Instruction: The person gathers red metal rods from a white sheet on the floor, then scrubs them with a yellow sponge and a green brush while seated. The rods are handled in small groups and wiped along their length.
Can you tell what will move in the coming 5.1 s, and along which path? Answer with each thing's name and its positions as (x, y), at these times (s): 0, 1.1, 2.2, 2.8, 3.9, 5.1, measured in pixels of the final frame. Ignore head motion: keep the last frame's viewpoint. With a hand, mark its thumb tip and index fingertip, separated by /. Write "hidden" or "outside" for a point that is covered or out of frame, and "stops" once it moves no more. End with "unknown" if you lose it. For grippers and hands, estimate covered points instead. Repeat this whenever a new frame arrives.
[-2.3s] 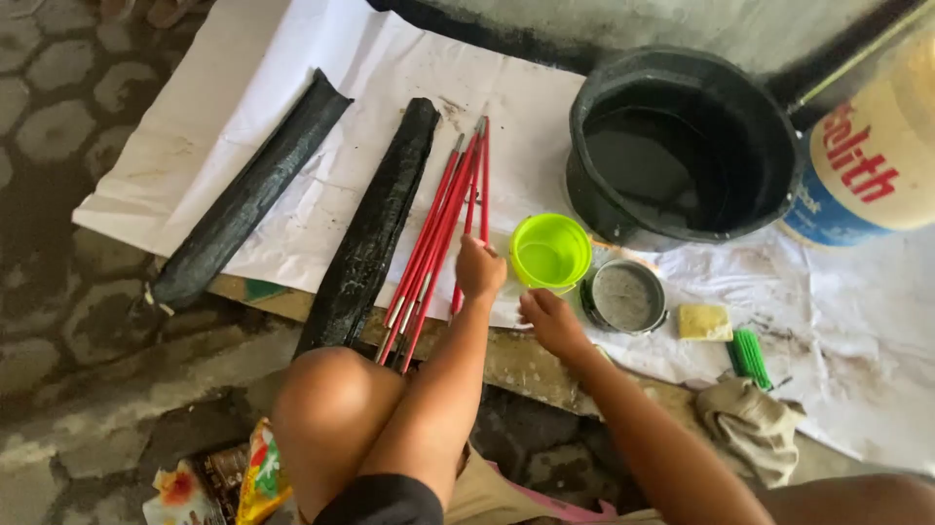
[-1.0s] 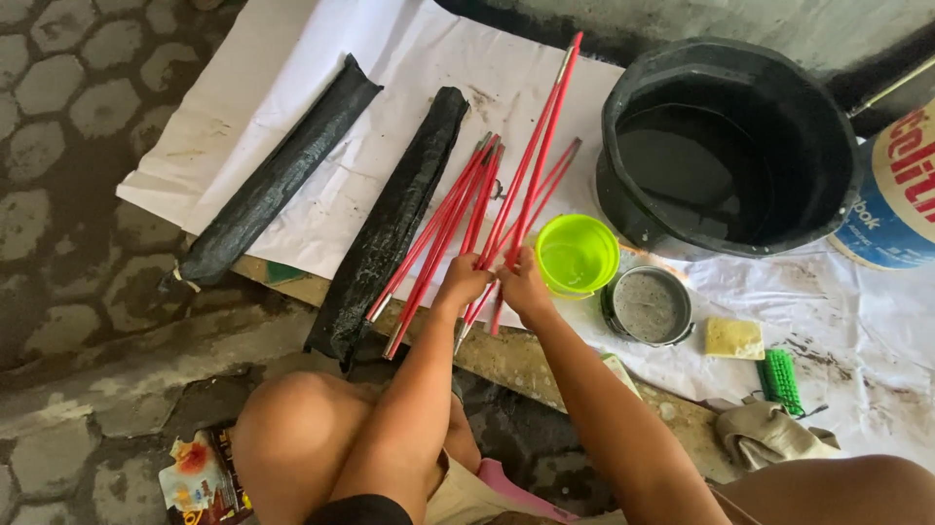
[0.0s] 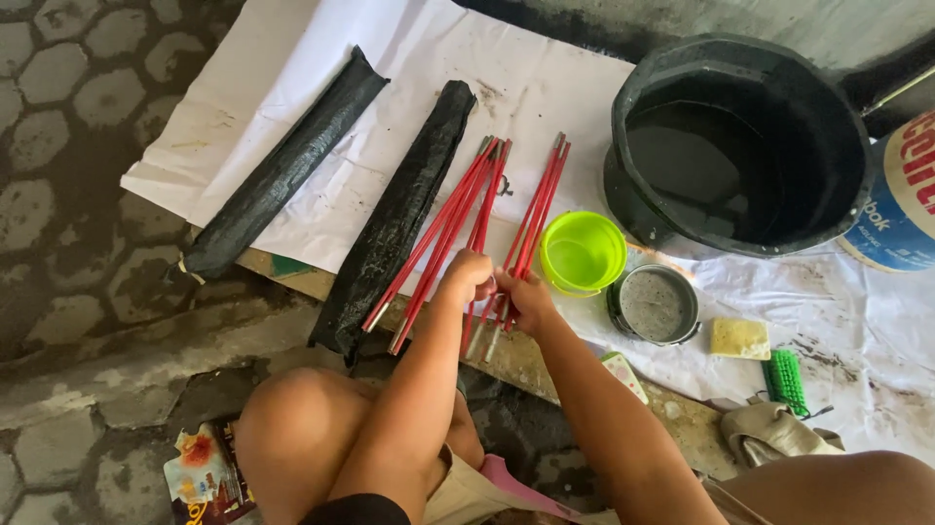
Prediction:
bundle of red metal rods: (526, 245) (527, 228) (547, 232) (524, 243) (600, 169) (713, 244)
left hand: (487, 271)/(490, 276) (401, 260)/(390, 261) (510, 305)/(493, 314) (548, 257)/(541, 266) (713, 183)/(671, 177) (775, 285)/(776, 250)
right hand: (496, 270)/(505, 274) (508, 284)/(515, 272) (529, 273)/(534, 265) (539, 262)/(527, 255) (559, 285)/(579, 279) (675, 281)/(670, 249)

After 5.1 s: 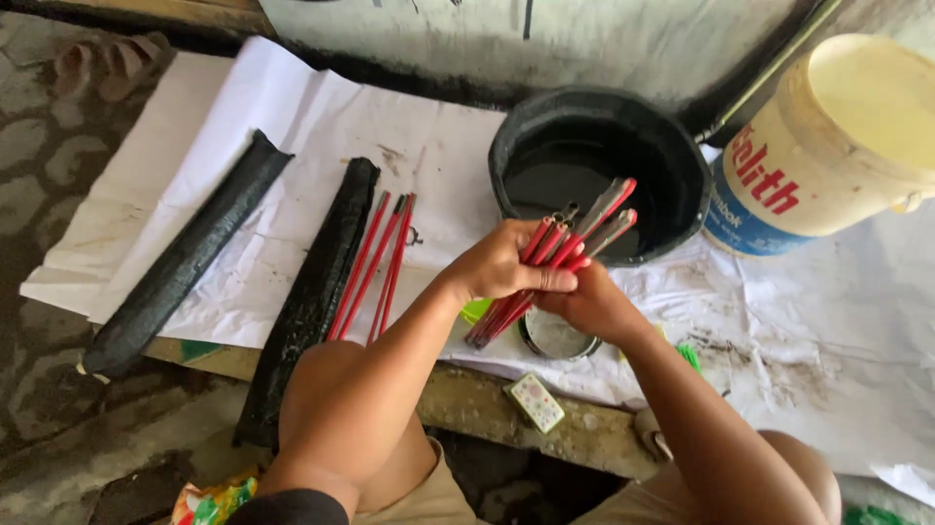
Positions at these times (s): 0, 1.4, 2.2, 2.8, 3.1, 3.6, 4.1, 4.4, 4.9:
bundle of red metal rods: (548, 265) (559, 265) (603, 280) (602, 270) (582, 273) (586, 277) (618, 274) (598, 274) (523, 261)
left hand: (579, 294)/(576, 264) (468, 199)/(472, 212) (590, 320)/(576, 306) (579, 313)/(564, 294) (551, 303)/(552, 292) (541, 296)/(539, 284) (546, 300)/(540, 295) (546, 287)/(534, 281) (501, 250)/(511, 240)
right hand: (540, 300)/(530, 273) (645, 245)/(660, 247) (615, 254)/(601, 265) (607, 276)/(592, 248) (562, 284)/(562, 266) (613, 242)/(617, 231) (693, 219)/(691, 211) (640, 238)/(682, 200) (567, 256)/(564, 245)

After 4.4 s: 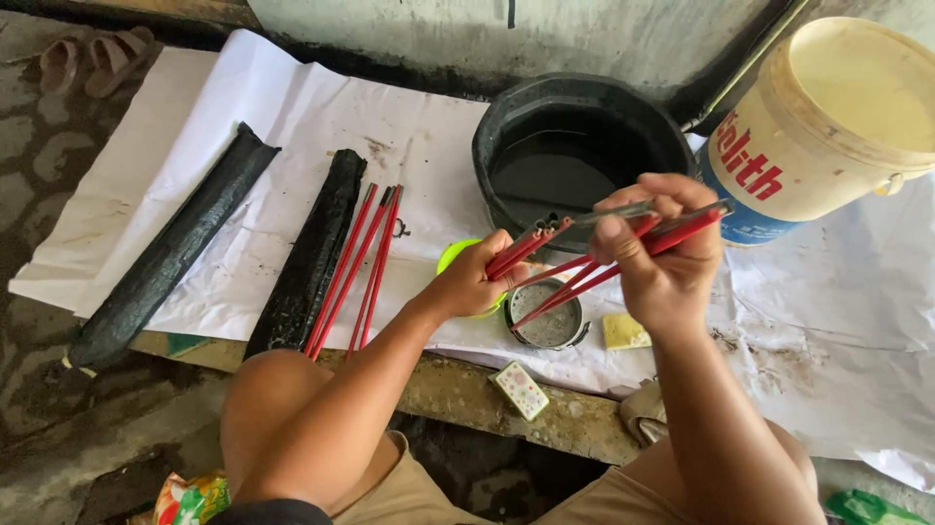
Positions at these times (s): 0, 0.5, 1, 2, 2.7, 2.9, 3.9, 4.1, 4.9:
bundle of red metal rods: (570, 260) (490, 245) (430, 240) (411, 220) (526, 316) (518, 322) (540, 298) (536, 291) (533, 282)
left hand: (523, 274)/(511, 269) (467, 235)/(479, 225) (419, 204)/(411, 253) (389, 154)/(430, 202) (541, 233)/(537, 255) (519, 211)/(525, 208) (531, 190)/(521, 202) (527, 182)/(525, 193) (491, 182)/(500, 189)
right hand: (605, 220)/(646, 181) (533, 239)/(530, 228) (459, 216)/(452, 189) (410, 157)/(388, 141) (545, 249)/(545, 246) (536, 251)/(544, 256) (527, 221)/(544, 231) (524, 220)/(534, 222) (522, 243)/(525, 246)

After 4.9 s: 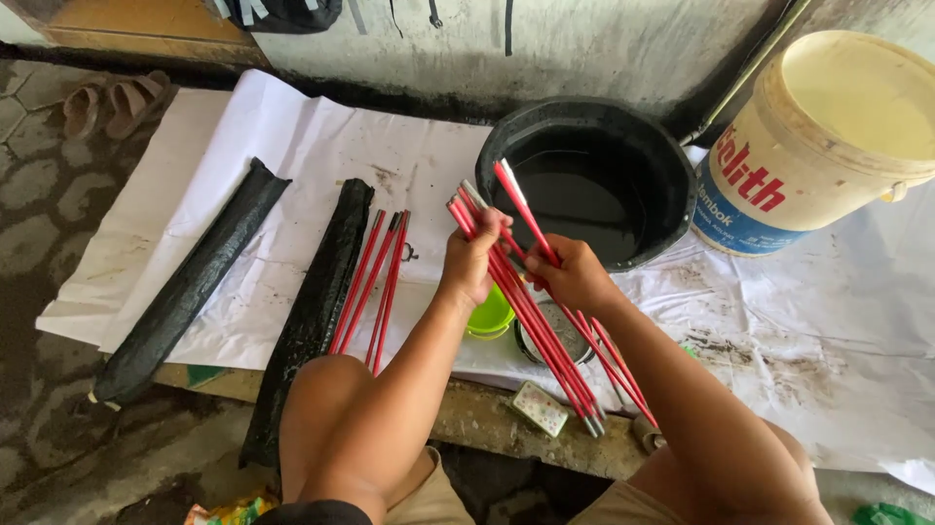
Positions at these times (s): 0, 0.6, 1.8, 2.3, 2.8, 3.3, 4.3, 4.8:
bundle of red metal rods: (541, 303) (512, 281) (530, 297) (508, 262) (535, 277) (544, 278) (562, 261) (605, 340)
small round metal pot: (552, 332) (552, 332) (552, 332) (552, 332) (562, 326) (657, 290) (754, 289) (754, 289)
yellow sponge: (630, 346) (630, 346) (630, 346) (630, 346) (630, 346) (630, 346) (642, 247) (703, 283)
left hand: (494, 207)/(504, 214) (462, 211)/(470, 209) (536, 328)/(522, 280) (517, 289)/(493, 285) (543, 307)/(518, 299) (547, 307)/(521, 303) (575, 298)/(568, 281) (621, 359)/(613, 339)
right hand: (528, 265)/(530, 267) (499, 310)/(506, 246) (601, 300)/(603, 288) (576, 344)/(599, 331) (580, 341)/(588, 339) (667, 326)/(665, 323) (615, 270)/(663, 242) (671, 272)/(708, 266)

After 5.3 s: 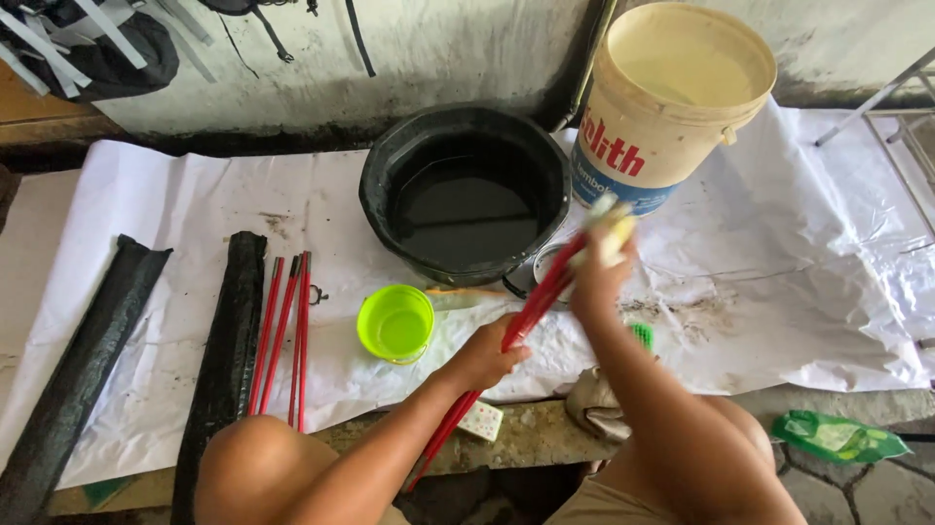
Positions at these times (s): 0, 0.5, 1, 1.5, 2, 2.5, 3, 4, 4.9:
bundle of red metal rods: (514, 338) (500, 341) (492, 336) (491, 352) (483, 343) (500, 334) (485, 334) stops
yellow sponge: (614, 235) (557, 259) (521, 257) (563, 231) (498, 283) (527, 288) (537, 278) (546, 254) (563, 239)
left hand: (530, 351)/(532, 324) (516, 307)/(519, 345) (514, 325)/(503, 291) (525, 337)/(521, 306) (512, 332)/(510, 313) (520, 340)/(516, 317) (509, 326)/(508, 319) (523, 336)/(512, 330) (520, 327)/(509, 324)
right hand: (578, 241)/(618, 233) (536, 248)/(551, 244) (500, 271)/(522, 249) (540, 239)/(592, 194) (486, 290)/(498, 251) (512, 271)/(540, 261) (521, 260)/(546, 252) (542, 239)/(567, 246) (546, 219)/(573, 216)

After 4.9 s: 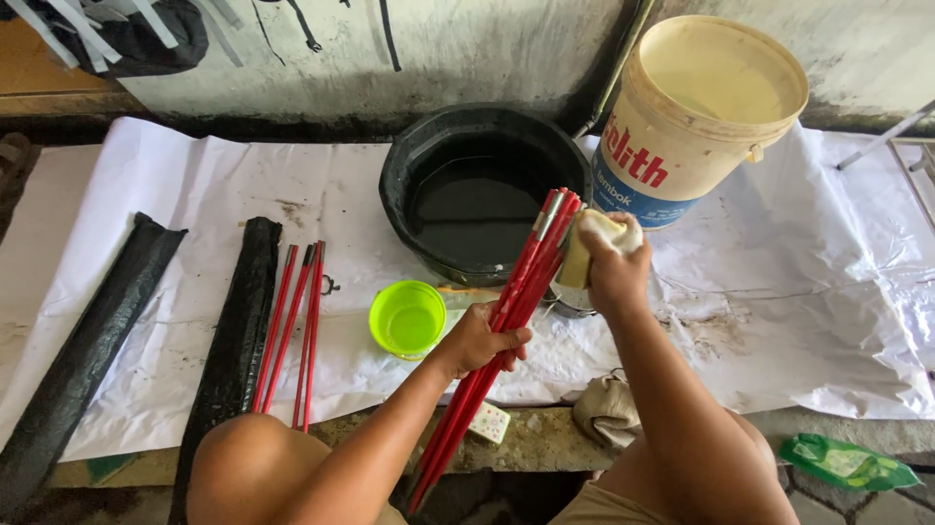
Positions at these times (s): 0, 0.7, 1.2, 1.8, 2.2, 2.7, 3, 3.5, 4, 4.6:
bundle of red metal rods: (497, 343) (494, 343) (498, 348) (506, 366) (479, 350) (503, 360) (495, 362) (510, 325) (510, 344) (515, 334)
yellow sponge: (589, 246) (581, 256) (581, 253) (597, 251) (542, 273) (584, 243) (542, 285) (527, 291) (561, 277) (567, 276)
left hand: (535, 331)/(523, 328) (530, 336)/(519, 332) (536, 338)/(523, 335) (533, 361)/(540, 326) (519, 321)/(500, 285) (531, 345)/(521, 312) (530, 340)/(523, 290) (520, 348)/(521, 336) (529, 361)/(522, 326) (530, 342)/(527, 345)
right hand: (568, 224)/(594, 223) (563, 238)/(588, 233) (573, 228)/(597, 235) (593, 232)/(631, 236) (530, 268)/(560, 244) (569, 238)/(600, 223) (525, 279)/(560, 250) (535, 284)/(560, 263) (540, 268)/(558, 261) (540, 251)/(561, 262)

